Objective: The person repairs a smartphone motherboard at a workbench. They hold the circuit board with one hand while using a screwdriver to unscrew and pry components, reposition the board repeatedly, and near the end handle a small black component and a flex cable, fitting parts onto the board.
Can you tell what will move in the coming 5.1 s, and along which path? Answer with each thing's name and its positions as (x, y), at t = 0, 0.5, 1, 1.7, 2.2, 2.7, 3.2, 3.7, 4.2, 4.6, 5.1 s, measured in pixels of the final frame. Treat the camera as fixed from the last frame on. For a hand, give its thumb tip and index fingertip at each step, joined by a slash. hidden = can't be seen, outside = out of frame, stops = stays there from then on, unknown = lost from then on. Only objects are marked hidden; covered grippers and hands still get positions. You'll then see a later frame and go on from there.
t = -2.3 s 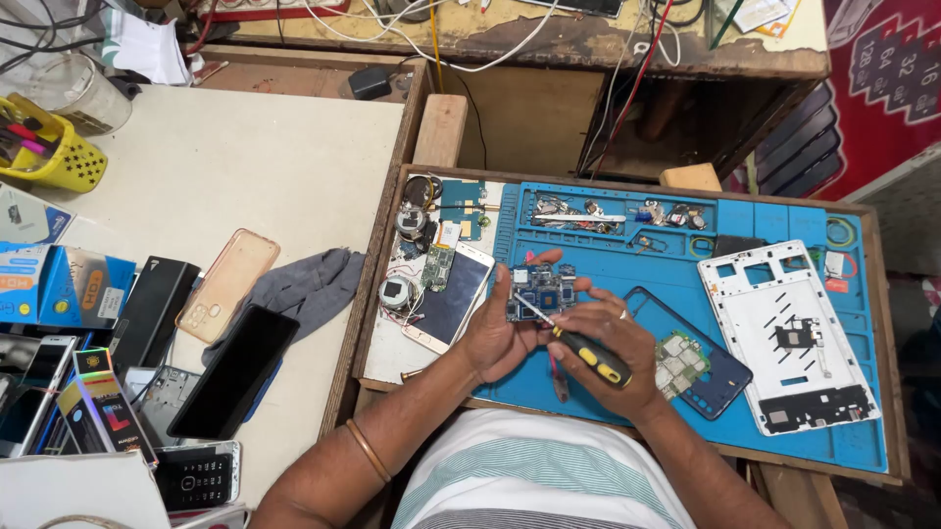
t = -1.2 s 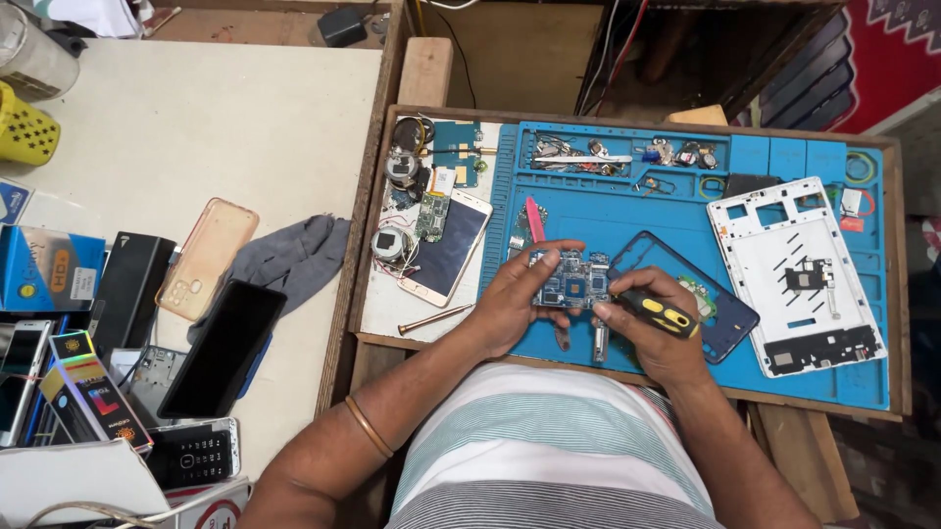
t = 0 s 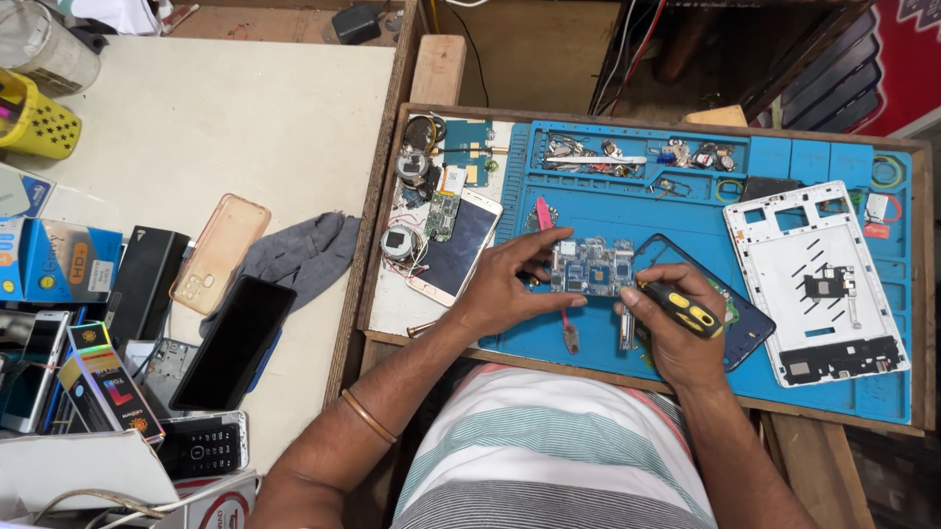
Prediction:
blue motherboard: (594, 269) (583, 247) (590, 257) (584, 251) (575, 236) (577, 236) (583, 247) (581, 249) (574, 247) (574, 243) (573, 236)
black and yellow screwdriver: (678, 306) (720, 282) (650, 306) (644, 308) (695, 274) (701, 273) (629, 299) (618, 302) (642, 295) (662, 291) (676, 282)
left hand: (579, 306)/(571, 227) (571, 284)/(554, 213) (575, 296)/(569, 221) (569, 288)/(559, 215) (563, 267)/(547, 196) (566, 267)/(553, 196) (569, 283)/(565, 207) (568, 281)/(565, 208) (564, 279)/(554, 210) (562, 277)/(550, 208) (563, 270)/(550, 199)
right hand: (627, 293)/(639, 277) (696, 271)/(709, 241) (620, 304)/(634, 277) (614, 307)/(625, 281) (669, 264)/(680, 248) (676, 260)/(687, 244) (604, 300)/(613, 272) (597, 307)/(601, 280) (622, 293)/(632, 271) (641, 283)/(651, 264) (654, 275)/(665, 257)

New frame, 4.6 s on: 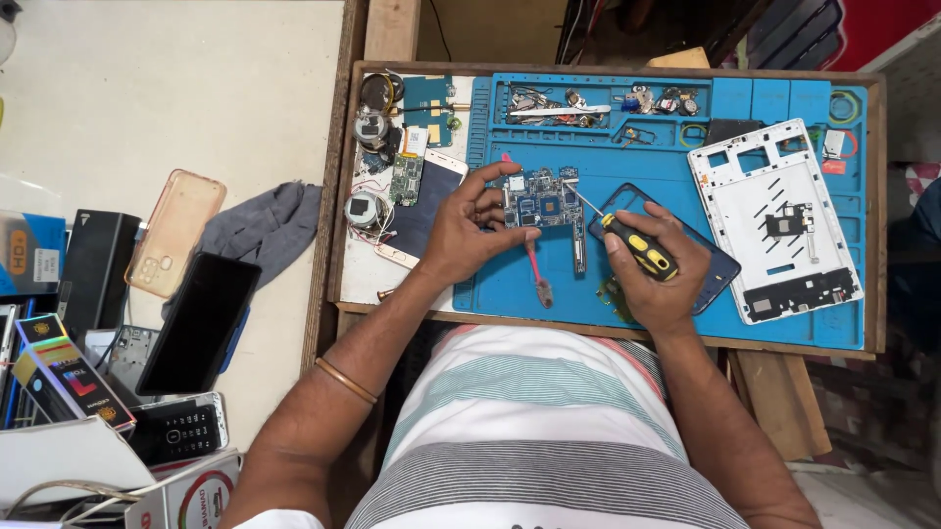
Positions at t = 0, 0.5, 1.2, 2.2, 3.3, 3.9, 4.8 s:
blue motherboard: (545, 201) (543, 194) (478, 145) (477, 151) (554, 217) stops
black and yellow screwdriver: (632, 242) (646, 233) (667, 216) (646, 206) (605, 255) (602, 263) (628, 237)
pink toothbrush: (531, 253) (531, 253) (531, 253) (622, 169) (579, 169) stops
dark blue phone frame: (668, 244) (668, 244) (684, 293) (708, 257) stops
left hand: (535, 237)/(520, 167) (535, 229)/(518, 158) (479, 176)/(435, 124) (481, 181)/(435, 130) (542, 256)/(530, 179) stops
right hand: (611, 236)/(621, 217) (624, 228)/(635, 209) (643, 217)/(650, 198) (623, 211)/(636, 187) (582, 257)/(588, 228) (580, 267)/(584, 240) (595, 234)/(601, 208)

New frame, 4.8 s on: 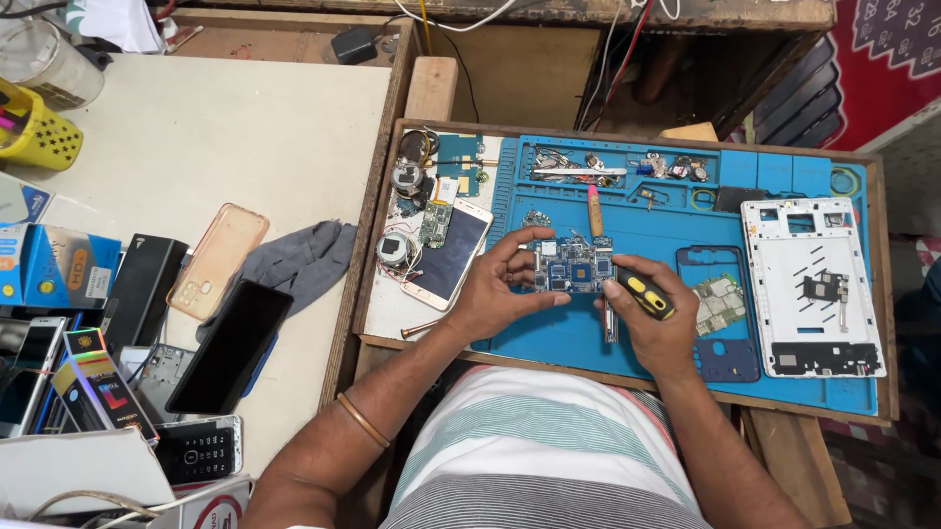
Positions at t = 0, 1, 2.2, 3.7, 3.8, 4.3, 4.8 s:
left hand: (563, 302)/(552, 231) (562, 309)/(554, 233) (561, 321)/(557, 249) (549, 311)/(538, 238) stops
right hand: (609, 286)/(614, 261) (614, 289)/(613, 261) (616, 295)/(616, 267) (609, 294)/(602, 269) (607, 293)/(599, 276) (609, 297)/(603, 288) (607, 298)/(600, 292)

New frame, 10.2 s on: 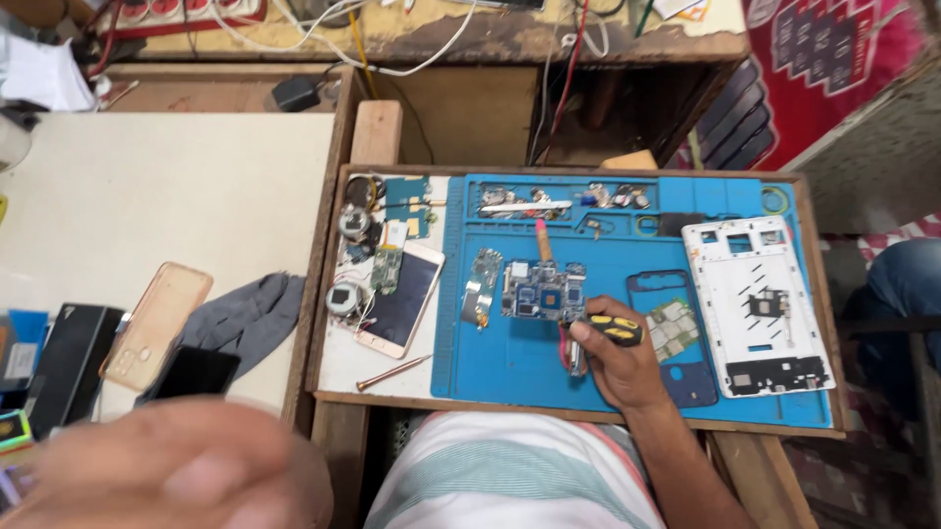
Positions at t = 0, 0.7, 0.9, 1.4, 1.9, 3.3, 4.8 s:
blue motherboard: (545, 292) (541, 311) (541, 311) (538, 308) (540, 312) (539, 313) (534, 297)
black and yellow screwdriver: (613, 329) (612, 329) (611, 328) (610, 326) (613, 331) (611, 333) (590, 354)
left hand: outside (517, 360)/(502, 277) (512, 360)/(499, 282) (511, 352)/(499, 278) (516, 358)/(502, 283) (518, 359)/(511, 281) (518, 342)/(501, 264)
right hand: (579, 327)/(574, 321) (579, 335)/(574, 329) (576, 334)/(572, 328) (575, 330)/(571, 324) (577, 337)/(572, 328) (576, 340)/(569, 333) (566, 356)/(563, 325)

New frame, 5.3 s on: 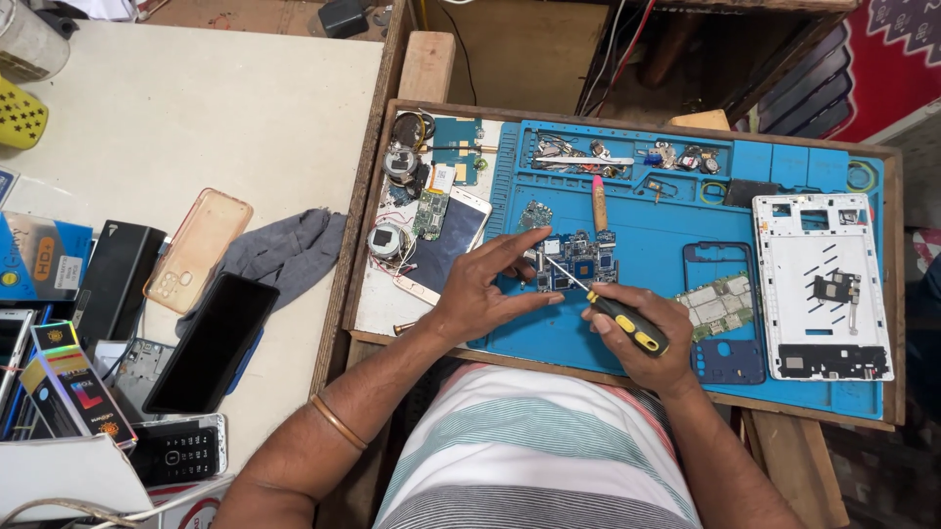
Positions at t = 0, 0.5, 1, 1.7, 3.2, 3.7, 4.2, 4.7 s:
blue motherboard: (578, 263) (571, 256) (565, 249) (570, 261) (574, 273) stops
black and yellow screwdriver: (622, 319) (626, 320) (663, 297) (646, 287) stops
right hand: (597, 316)/(599, 288) (606, 318)/(600, 294) (644, 291)/(642, 266) (611, 289)/(614, 261) (612, 294)/(607, 267) stops

